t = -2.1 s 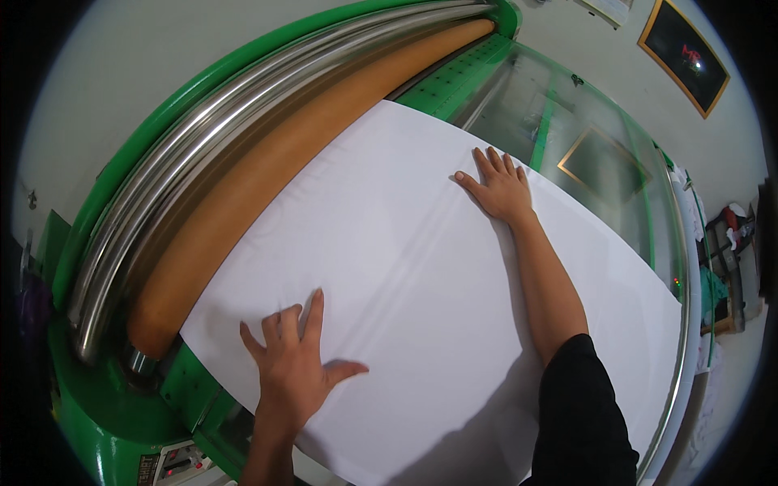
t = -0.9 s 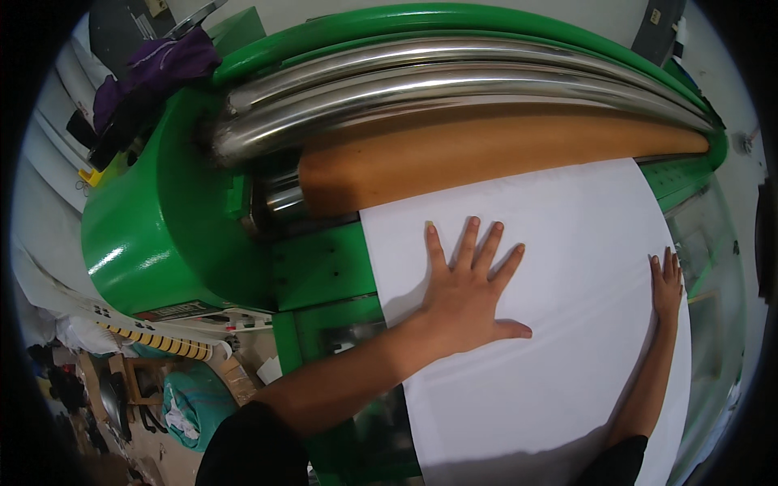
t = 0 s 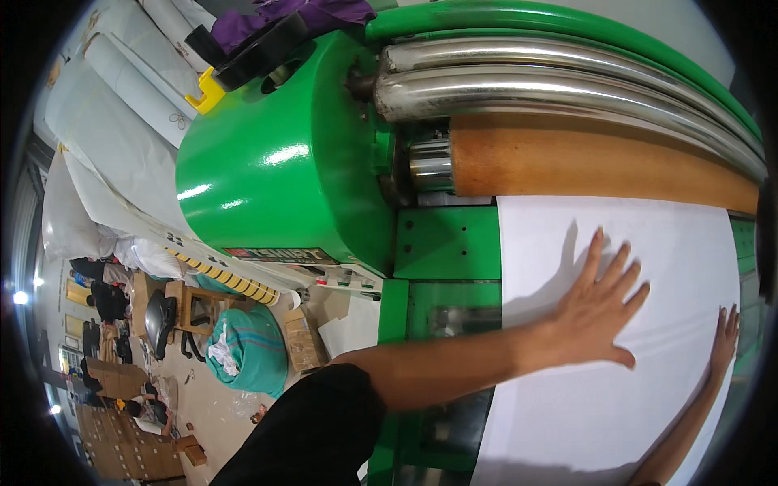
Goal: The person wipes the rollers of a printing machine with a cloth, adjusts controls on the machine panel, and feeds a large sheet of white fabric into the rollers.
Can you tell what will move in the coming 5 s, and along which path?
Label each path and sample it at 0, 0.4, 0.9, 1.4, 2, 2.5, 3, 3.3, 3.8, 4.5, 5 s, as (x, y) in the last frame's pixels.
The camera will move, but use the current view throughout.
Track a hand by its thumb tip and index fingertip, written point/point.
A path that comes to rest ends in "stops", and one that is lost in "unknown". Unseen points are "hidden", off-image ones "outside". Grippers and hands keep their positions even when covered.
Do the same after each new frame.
large white fabric sheet: (608, 364) (610, 368) (604, 379) (620, 373) (635, 377) (636, 406) (636, 395) (643, 387) (639, 377) stops
left hand: (616, 376)/(639, 290) (605, 373)/(633, 290) (562, 399)/(621, 301) (546, 398)/(615, 301) (523, 396)/(585, 284) (512, 385)/(578, 266) (508, 390)/(578, 267) (501, 390)/(582, 270) (497, 387)/(578, 275) (534, 387)/(586, 281) (521, 390)/(584, 275)
right hand: (724, 319)/(733, 307) (727, 324)/(733, 306) (723, 320)/(731, 305) (718, 305)/(734, 300) (712, 287)/(730, 286) (714, 286)/(729, 287) unknown

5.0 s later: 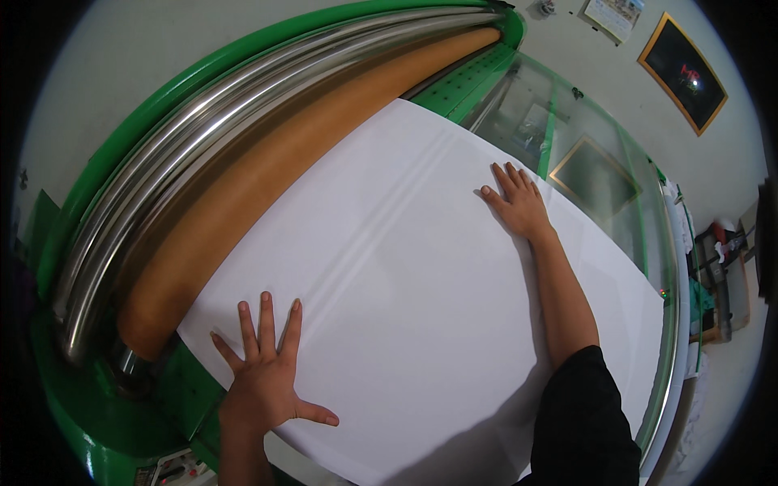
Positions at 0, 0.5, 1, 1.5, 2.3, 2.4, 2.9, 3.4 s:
large white fabric sheet: (432, 304) (427, 304) (433, 301) (431, 306) (435, 301) (429, 304) (414, 305) (441, 292)
left hand: (341, 427)/(287, 307) (346, 412)/(289, 306) (351, 391)/(289, 306) (346, 374)/(279, 287) unknown

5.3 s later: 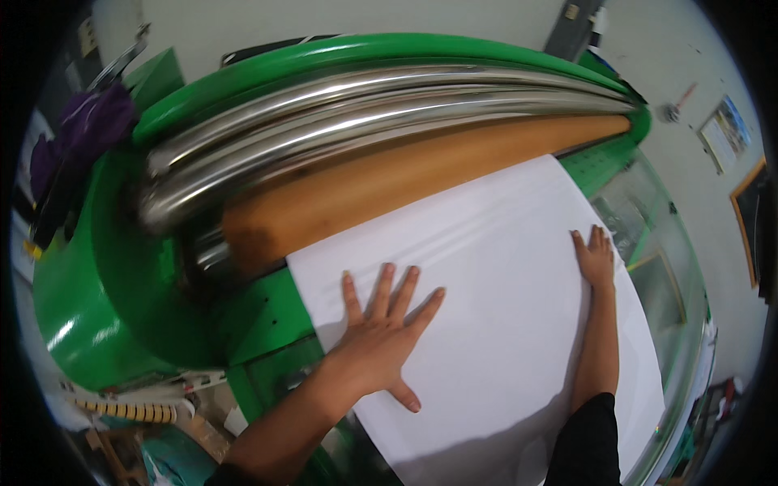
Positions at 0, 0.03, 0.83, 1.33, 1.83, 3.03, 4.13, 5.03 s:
large white fabric sheet: (498, 334) (501, 335) (507, 343) (479, 357) (505, 344) (513, 330) (512, 313) (516, 306)
left hand: (408, 405)/(438, 291) (409, 405)/(440, 291) (458, 392)/(453, 291) (451, 399)/(449, 290) (449, 397)/(445, 288) (447, 389)/(443, 280) (465, 354)/(440, 257) unknown
right hand: (573, 235)/(598, 227) (576, 236)/(599, 228) (592, 234)/(604, 221) unknown

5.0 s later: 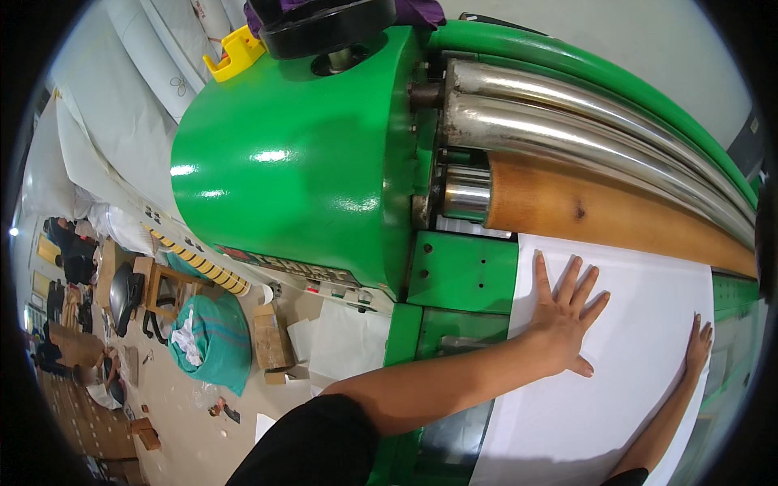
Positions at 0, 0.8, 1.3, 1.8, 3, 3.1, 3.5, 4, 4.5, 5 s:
large white fabric sheet: (602, 377) (594, 395) (606, 391) (571, 439) (547, 459) (551, 464) (539, 462) (588, 447) (563, 444) (575, 449)
right hand: (692, 324)/(706, 320) (695, 324)/(707, 330) (675, 384)/(693, 378) (698, 378)/(702, 360) (700, 382)/(709, 368) (700, 386)/(709, 372) (701, 389)/(708, 377) (702, 372)/(705, 365) stops

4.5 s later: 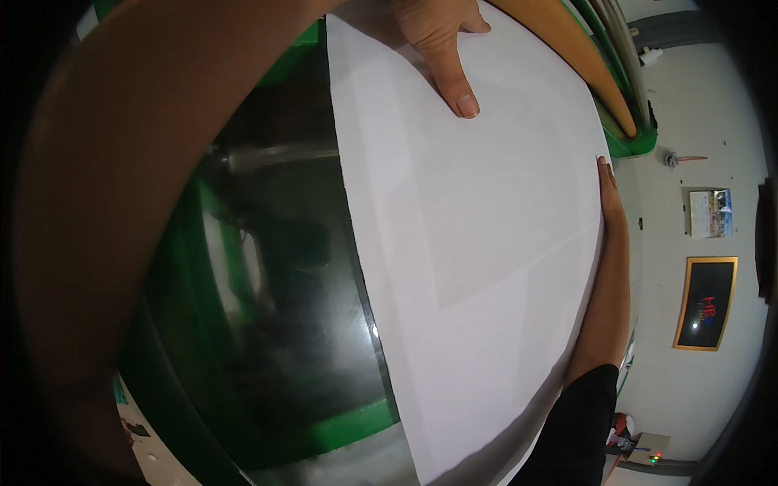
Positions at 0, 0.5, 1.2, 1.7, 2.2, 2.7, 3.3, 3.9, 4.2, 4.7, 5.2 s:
large white fabric sheet: (480, 249) (500, 251) (525, 222) (522, 213) (527, 215) (518, 210) (487, 219) (451, 229) (449, 227) (433, 220) hidden
left hand: (473, 139)/(465, 14) (432, 90)/(454, 5) (204, 286)/(199, 271) (320, 159)/(319, 158) (315, 160)/(316, 160) (319, 162)/(322, 162) (328, 161)/(329, 159) (334, 169)/(335, 166) (340, 172)/(340, 168) (241, 283)/(240, 275) (515, 109)/(517, 37)

